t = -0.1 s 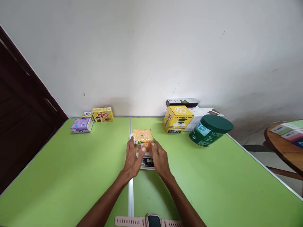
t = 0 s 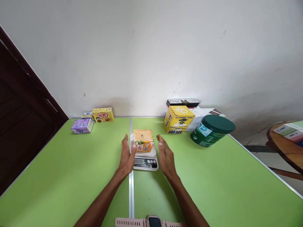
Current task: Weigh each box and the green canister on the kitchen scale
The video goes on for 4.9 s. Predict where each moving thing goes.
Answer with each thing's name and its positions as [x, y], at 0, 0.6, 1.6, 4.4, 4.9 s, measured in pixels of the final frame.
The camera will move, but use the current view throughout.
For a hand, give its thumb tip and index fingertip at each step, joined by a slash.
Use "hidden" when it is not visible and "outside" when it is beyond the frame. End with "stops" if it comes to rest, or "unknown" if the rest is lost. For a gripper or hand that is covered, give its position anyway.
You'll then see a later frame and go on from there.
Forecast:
small orange box: [143, 141] [143, 141] [143, 140] [98, 121] [98, 121]
green canister: [212, 131] [212, 131] [212, 131] hidden [174, 137]
left hand: [133, 143]/[127, 134] [119, 140]/[117, 134] [147, 149]/[134, 136] [197, 164]/[172, 142] [182, 152]/[164, 135]
right hand: [159, 142]/[155, 135] [166, 142]/[161, 137] [148, 144]/[146, 137] unknown

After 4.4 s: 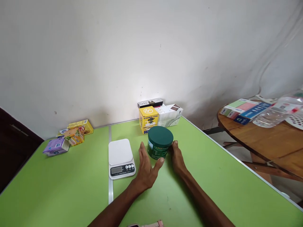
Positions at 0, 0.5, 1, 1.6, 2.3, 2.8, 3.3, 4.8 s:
green canister: hidden [143, 139] [117, 142] [119, 143] [119, 143] [122, 143] [110, 138] [73, 141]
left hand: [162, 159]/[143, 144] [146, 152]/[133, 139] [117, 150]/[111, 141] [107, 153]/[101, 142] [92, 154]/[93, 150] [118, 158]/[103, 145] [112, 153]/[96, 140] [91, 139]/[70, 139]

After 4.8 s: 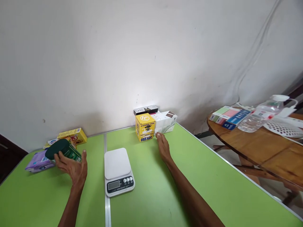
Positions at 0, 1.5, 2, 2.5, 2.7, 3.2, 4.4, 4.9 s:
yellow cube-shaped box: [145, 127] [145, 129] [116, 148] [120, 150] [120, 150] [120, 150] [33, 187] [35, 177]
right hand: [159, 134]/[155, 133] [145, 139]/[145, 131] [120, 158]/[118, 148] unknown

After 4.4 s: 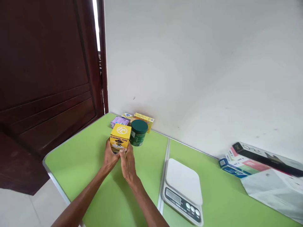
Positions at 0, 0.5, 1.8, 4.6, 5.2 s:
yellow cube-shaped box: [120, 137] [116, 130] [115, 127] stops
left hand: [126, 149]/[116, 140] [119, 138]/[112, 132] [138, 148]/[125, 129] [159, 160]/[155, 152] [158, 160]/[157, 155]

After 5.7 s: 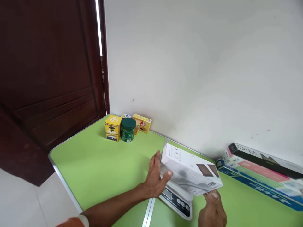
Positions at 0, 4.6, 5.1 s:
large white box: [190, 169] [114, 136] [114, 136]
slim black-and-white box: [265, 160] [177, 175] [179, 178]
right hand: [212, 191]/[203, 179] [199, 193]/[199, 182] [220, 201]/[210, 190]

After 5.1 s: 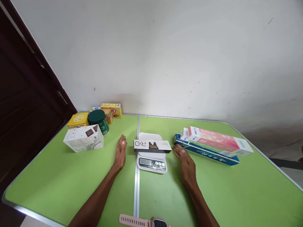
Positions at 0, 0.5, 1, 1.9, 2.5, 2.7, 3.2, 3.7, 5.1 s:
slim black-and-white box: [152, 146] [152, 146] [129, 147] [94, 153] [69, 157] stops
long pink toothpaste box: [219, 141] [219, 141] [219, 141] [219, 141] [219, 141] [219, 141] [220, 141] [152, 144] [150, 146]
left hand: [123, 141]/[123, 135] [134, 150]/[127, 139] [109, 158]/[104, 145] unknown
right hand: [180, 149]/[175, 143] [178, 152]/[173, 146] [144, 160]/[146, 148] [75, 175]/[86, 157] [253, 167]/[257, 161] [263, 153]/[251, 148] [258, 150]/[246, 146] [169, 151]/[169, 142] [175, 153]/[171, 144]

